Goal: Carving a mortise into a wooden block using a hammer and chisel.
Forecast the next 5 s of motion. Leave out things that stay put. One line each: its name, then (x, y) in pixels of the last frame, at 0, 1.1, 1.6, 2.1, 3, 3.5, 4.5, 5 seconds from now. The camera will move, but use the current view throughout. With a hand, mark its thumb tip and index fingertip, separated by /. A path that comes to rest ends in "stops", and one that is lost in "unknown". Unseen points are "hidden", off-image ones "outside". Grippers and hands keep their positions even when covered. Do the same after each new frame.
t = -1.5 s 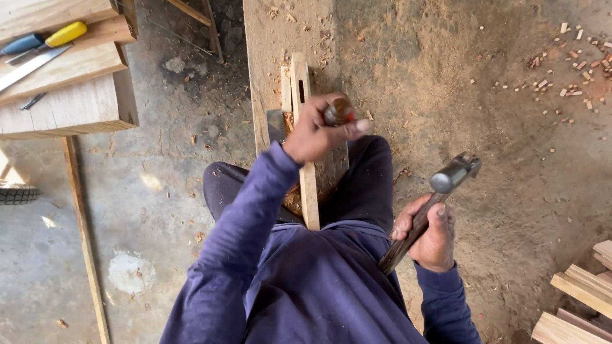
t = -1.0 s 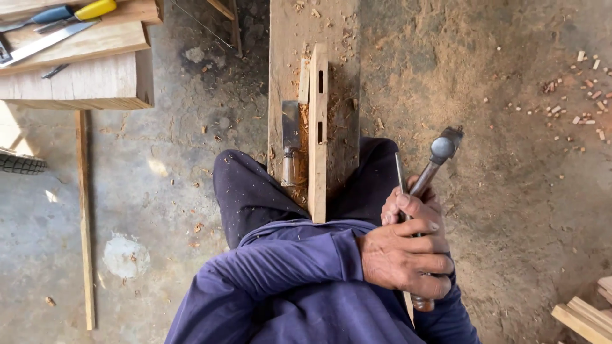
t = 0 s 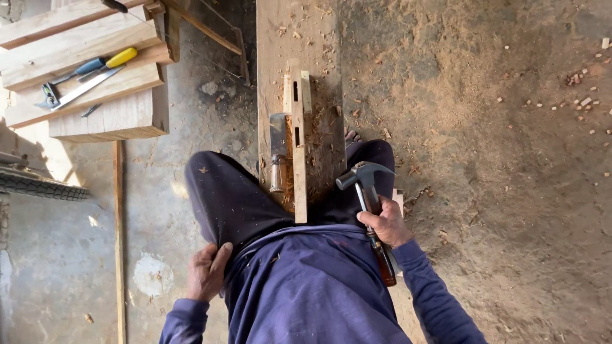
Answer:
claw hammer with wooden handle: (372, 203) (383, 200) (361, 144) (347, 146) (361, 152) (361, 157) (354, 171) (349, 168)
narrow chisel with red-brown handle: (375, 239) (375, 237) (351, 186) (338, 183) (347, 192) (349, 198) (342, 206) (336, 208)
left hand: (228, 245)/(217, 263) (297, 238)/(283, 226) (323, 207)/(323, 187) (291, 207)/(295, 188) (315, 227)/(320, 183) (320, 162)/(322, 122) (301, 113)/(281, 81) (331, 243)/(366, 219)
right hand: (361, 214)/(364, 209) (366, 212)/(371, 213) (344, 151)/(349, 153) (333, 149)/(338, 155) (343, 158)/(349, 161) (344, 163)/(350, 162) (338, 172)/(343, 177) (343, 180)/(344, 173)

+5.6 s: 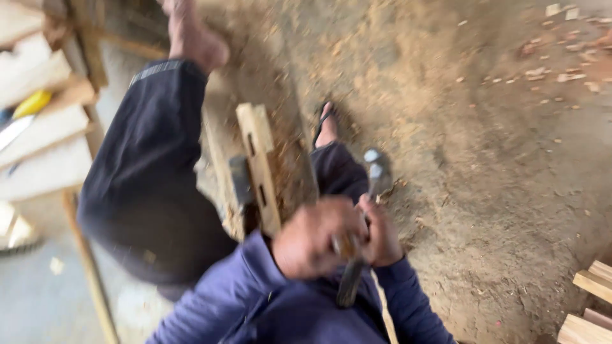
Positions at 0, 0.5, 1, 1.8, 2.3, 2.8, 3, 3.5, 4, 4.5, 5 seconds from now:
claw hammer with wooden handle: (368, 205) (369, 197) (359, 126) (329, 110) (357, 116) (345, 101) (341, 69) (379, 47) (324, 101) (345, 153) (316, 154)
narrow chisel with red-brown handle: (344, 243) (266, 95) (283, 102) (282, 110) (283, 107) (277, 110) (279, 112) (283, 100) (284, 113) (261, 192) (220, 179)
left hand: (364, 252)/(362, 236) (287, 78)/(285, 87) (308, 94)/(300, 97) (304, 101)/(300, 102) (309, 105)/(295, 117) (306, 106)/(290, 113) (306, 107)/(290, 113) (305, 101)/(295, 103) (303, 112)/(299, 104) (282, 193)/(269, 187) (258, 174)/(240, 179)
right hand: (373, 190)/(373, 196) (348, 209)/(355, 206) (343, 151)/(361, 146) (334, 134)/(337, 126) (347, 144)/(353, 130) (342, 133)/(348, 120) (332, 102)/(342, 87) (340, 124)/(348, 112) (338, 131)/(344, 126) (330, 172)/(339, 164) (297, 167)/(309, 163)

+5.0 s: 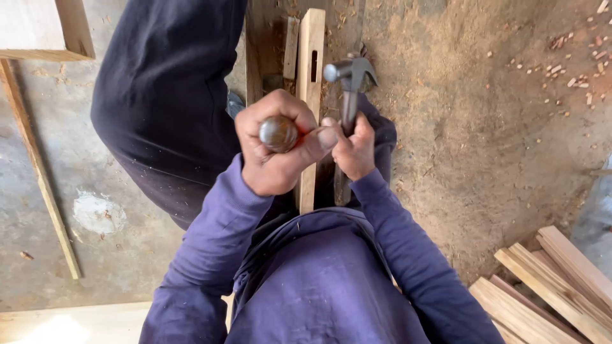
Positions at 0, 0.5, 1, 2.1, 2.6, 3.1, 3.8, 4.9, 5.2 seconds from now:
claw hammer with wooden handle: (349, 115) (400, 144) (411, 153) (387, 174) (398, 183) (421, 192) (424, 180) (398, 179) (425, 214)
narrow chisel with red-brown handle: (280, 133) (295, 121) (301, 122) (325, 155) (311, 85) (309, 127) (341, 134) (320, 69) (345, 162)
left hand: (330, 137)/(305, 137) (338, 125)/(316, 128) (342, 129)/(321, 130) (359, 151)/(358, 131) (335, 97)/(327, 94) (360, 116)/(333, 109) (383, 137)/(358, 132) (354, 78)/(340, 80) (376, 177)/(358, 168)
right hand: (326, 126)/(337, 123) (379, 153)/(386, 155) (387, 169)/(394, 161) (397, 209)/(385, 157) (393, 212)/(399, 160) (413, 212)/(435, 170) (415, 201)/(438, 157) (392, 202)/(403, 155) (416, 232)/(439, 193)

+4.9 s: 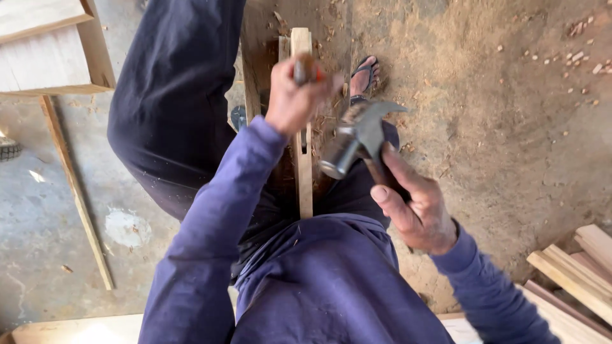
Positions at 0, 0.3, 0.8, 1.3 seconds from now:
claw hammer with wooden handle: (381, 172) (413, 207) (409, 211) (403, 215)
narrow chisel with red-brown handle: (303, 75) (328, 159) (289, 66) (297, 117)
left hand: (336, 81)/(323, 83) (360, 171)/(341, 163) (334, 64)/(311, 72) (337, 112)/(315, 113)
right hand: (377, 195)/(383, 149) (406, 226)/(425, 184) (406, 227)/(428, 185) (401, 230)/(419, 190)

